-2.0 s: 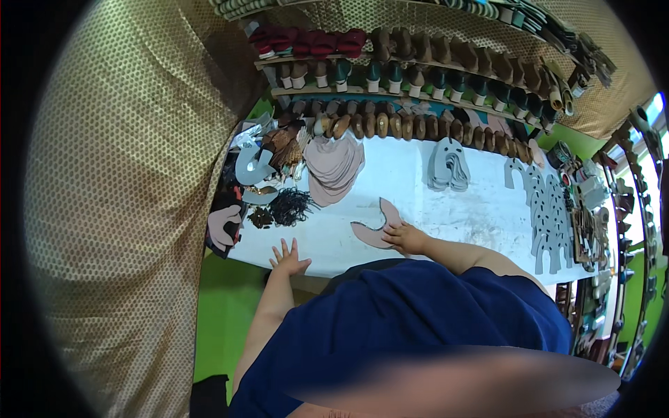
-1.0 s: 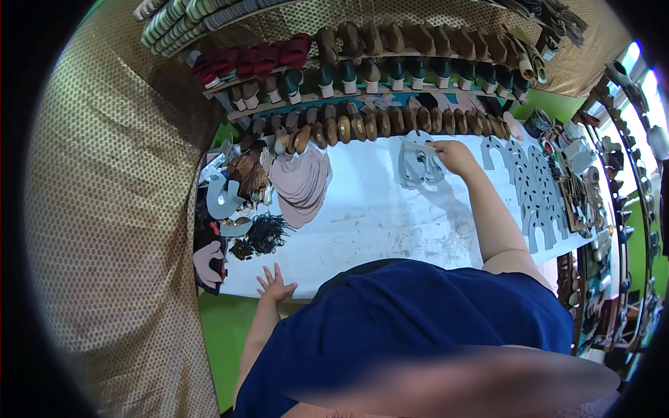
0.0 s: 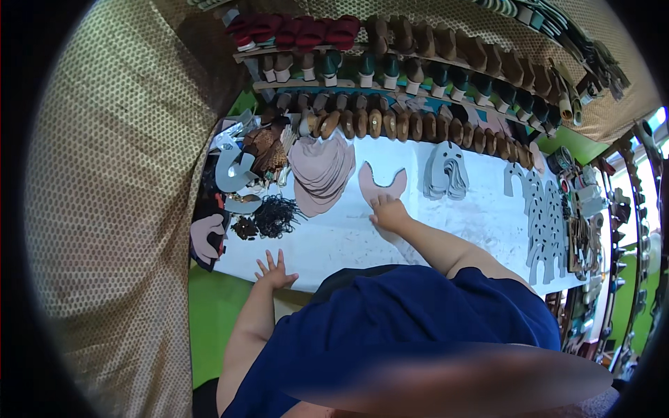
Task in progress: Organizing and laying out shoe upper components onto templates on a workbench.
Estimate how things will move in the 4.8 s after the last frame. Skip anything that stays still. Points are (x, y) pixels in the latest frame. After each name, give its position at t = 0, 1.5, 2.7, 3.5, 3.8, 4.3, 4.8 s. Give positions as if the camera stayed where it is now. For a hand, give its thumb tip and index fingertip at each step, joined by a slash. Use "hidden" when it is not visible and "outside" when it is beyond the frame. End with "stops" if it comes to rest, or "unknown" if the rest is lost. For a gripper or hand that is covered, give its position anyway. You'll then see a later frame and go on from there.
grey arch-shaped shoe upper piece: hidden (450, 159) (450, 159) (448, 154) (461, 155) (529, 199) (520, 181)
left hand: (300, 278)/(279, 251) (301, 271)/(280, 246) (378, 250)/(358, 232) unknown
right hand: (375, 210)/(376, 201) (443, 234)/(449, 215) (447, 152)/(448, 140) (444, 155)/(441, 146) (457, 156)/(457, 153) (523, 200)/(522, 197) (516, 178)/(515, 175)

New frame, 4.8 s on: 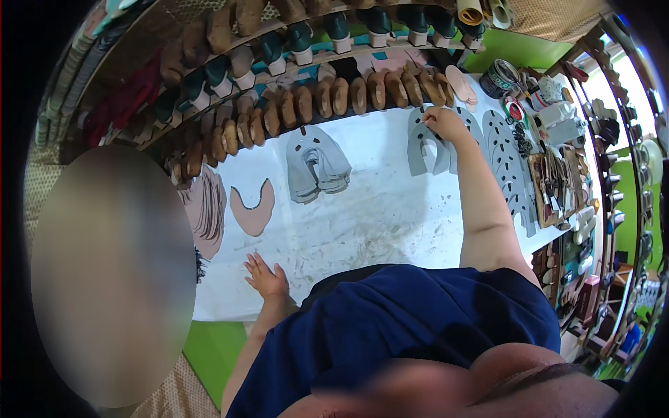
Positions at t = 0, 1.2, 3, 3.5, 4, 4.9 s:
grey arch-shaped shoe upper piece: (311, 143) (311, 143) (428, 207) (435, 146) stops
right hand: (429, 125)/(427, 121) (433, 122)/(432, 119) (433, 193)/(430, 187) (441, 144)/(440, 141) (419, 163)/(425, 139) (320, 139)/(320, 118)

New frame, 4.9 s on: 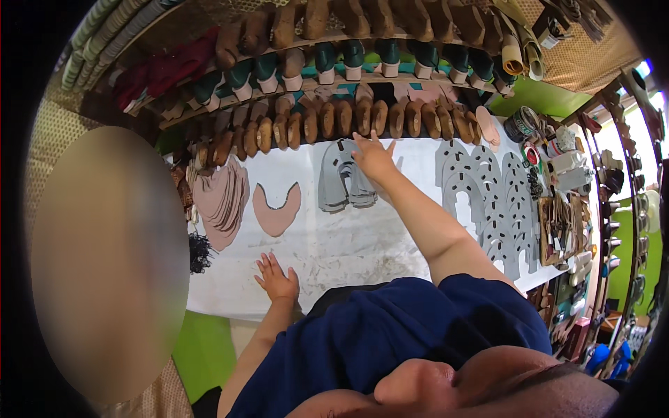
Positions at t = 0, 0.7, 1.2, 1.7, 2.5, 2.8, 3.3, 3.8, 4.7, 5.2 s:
grey arch-shaped shoe upper piece: (342, 157) (358, 182) (457, 240) (460, 194) stops
grey arch-shaped shoe upper piece: hidden hidden (343, 156) (343, 156) (343, 156) (343, 156) (343, 156) (339, 159) (462, 256) (461, 218)
right hand: (355, 154)/(357, 135) (377, 183)/(373, 180) (465, 237)/(463, 231) (465, 197)/(466, 192) (446, 205)/(458, 182) (442, 196)/(451, 177) (353, 154)/(350, 138) (349, 151)/(345, 142) (473, 244)/(469, 239) (459, 208)/(459, 204)

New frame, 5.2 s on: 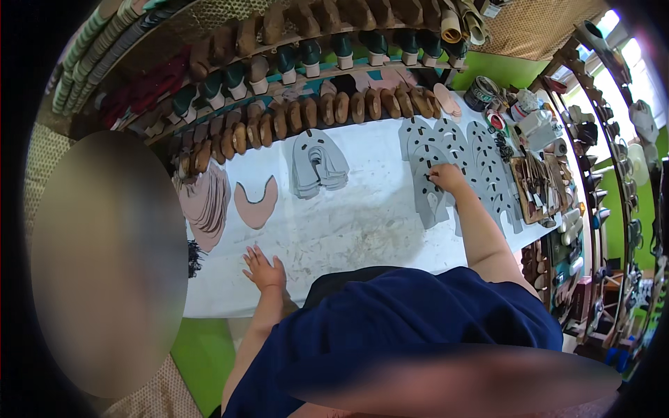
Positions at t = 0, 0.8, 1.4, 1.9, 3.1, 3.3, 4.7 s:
grey arch-shaped shoe upper piece: (432, 186) (463, 241) (433, 186) (425, 174) (425, 174) (425, 174) hidden
grey arch-shaped shoe upper piece: (314, 144) (314, 144) (314, 144) (314, 144) (314, 144) (314, 144) (443, 210)
right hand: (431, 180)/(431, 177) (473, 228)/(469, 221) (440, 183)/(441, 177) (422, 195)/(431, 171) (356, 143)/(365, 123) (320, 136)/(319, 124) (452, 210)/(450, 206)

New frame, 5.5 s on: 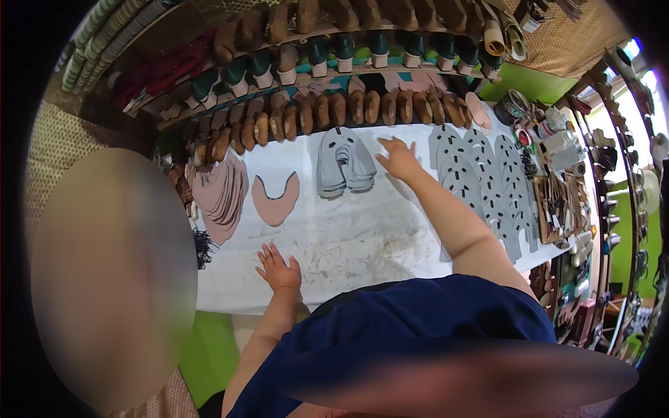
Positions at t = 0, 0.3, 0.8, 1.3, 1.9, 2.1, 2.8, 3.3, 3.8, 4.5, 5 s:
grey arch-shaped shoe upper piece: (341, 143) (341, 143) (341, 150) (444, 244) (463, 234) (462, 226) (463, 244) stops
grey arch-shaped shoe upper piece: hidden hidden hidden (342, 138) (342, 138) (342, 138) (341, 142) (358, 153) (464, 245) (460, 235) (460, 241)
right hand: (379, 159)/(381, 141) (344, 138)/(347, 123) (350, 149)/(346, 145) (454, 235)/(452, 227) (466, 223)/(468, 216) (468, 221)/(469, 213) (347, 130)/(349, 122) (368, 150)/(366, 145) (482, 240)/(480, 232) (464, 228)/(464, 224) (468, 232)/(469, 225)

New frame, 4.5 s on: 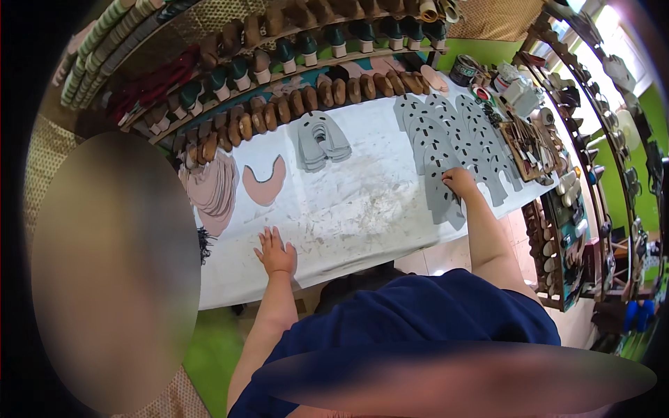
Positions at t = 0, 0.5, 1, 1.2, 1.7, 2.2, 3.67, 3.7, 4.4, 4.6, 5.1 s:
grey arch-shaped shoe upper piece: (442, 188) (444, 194) (449, 198) (443, 184) (415, 154) (386, 117) (380, 109) stops
grey arch-shaped shoe upper piece: (317, 124) (317, 124) (317, 124) (317, 124) (317, 124) (317, 124) (311, 126) (310, 126) (372, 144) (404, 154) (413, 164)
left hand: (288, 246)/(274, 228) (289, 247)/(275, 230) (289, 247)/(275, 229) (289, 245)/(274, 227) (291, 247)/(276, 230) (291, 254)/(276, 236) (293, 252)/(278, 234) (293, 252)/(278, 234) (292, 243)/(277, 227) (291, 241)/(276, 225) (288, 229)/(267, 222)
right hand: (445, 182)/(444, 179) (449, 186)/(449, 179) (457, 198)/(458, 197) (455, 188)/(455, 183) (426, 150)/(424, 146) (389, 116)/(389, 114) (318, 122)/(318, 117) (318, 123)/(318, 119) (382, 139)/(381, 134) (413, 147)/(414, 143) (419, 159)/(420, 156)

